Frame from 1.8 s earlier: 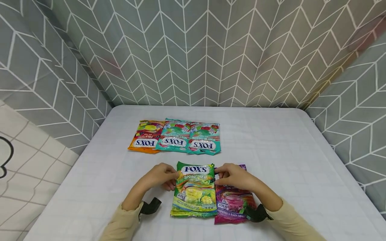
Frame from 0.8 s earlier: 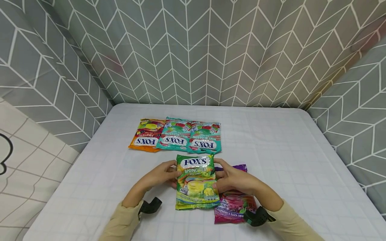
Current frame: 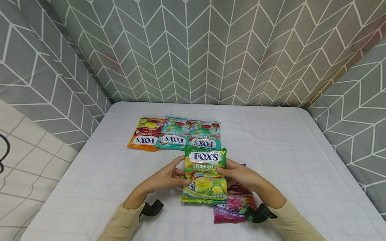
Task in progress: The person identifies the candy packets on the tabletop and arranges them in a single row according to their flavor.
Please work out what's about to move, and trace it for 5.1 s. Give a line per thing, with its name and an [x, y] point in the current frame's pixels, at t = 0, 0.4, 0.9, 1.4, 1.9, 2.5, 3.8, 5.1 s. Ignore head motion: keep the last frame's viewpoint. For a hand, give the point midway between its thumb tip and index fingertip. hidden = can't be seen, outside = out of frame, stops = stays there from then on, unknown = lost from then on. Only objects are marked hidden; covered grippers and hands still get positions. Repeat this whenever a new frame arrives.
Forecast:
green Fox's Spring Tea candy packets: [205, 175] [207, 175] [207, 175] [207, 178] [209, 177] [222, 158] [234, 138] [233, 139]
left hand: [188, 169] [189, 172] [189, 171] [190, 175] [192, 174] [206, 152] [220, 135] [222, 136]
right hand: [213, 164] [214, 165] [215, 164] [214, 168] [216, 166] [231, 149] [243, 134] [241, 137]

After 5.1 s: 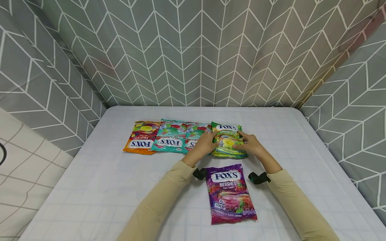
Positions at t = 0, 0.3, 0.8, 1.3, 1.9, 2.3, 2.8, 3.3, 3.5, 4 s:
purple Fox's Berries candy packet: [230, 193] [230, 193] [230, 193] [230, 193] [230, 193] [230, 193] [229, 194] [222, 189] [221, 185] [220, 184]
left hand: [218, 137] [217, 137] [217, 137] [211, 135] [202, 171] [205, 190] [208, 194] [206, 188] [205, 183] [204, 181]
right hand: [236, 138] [236, 138] [236, 138] [238, 142] [242, 162] [243, 180] [240, 186] [232, 177] [230, 173] [228, 177]

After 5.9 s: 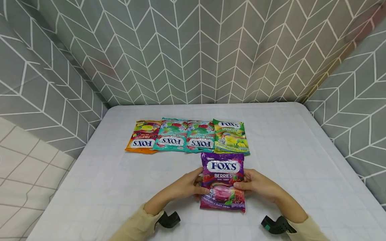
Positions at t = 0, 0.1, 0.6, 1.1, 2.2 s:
purple Fox's Berries candy packet: [223, 182] [225, 181] [247, 163] [260, 145] [258, 140]
left hand: [211, 181] [214, 180] [236, 162] [246, 144] [248, 139]
right hand: [232, 180] [234, 178] [258, 160] [272, 141] [270, 134]

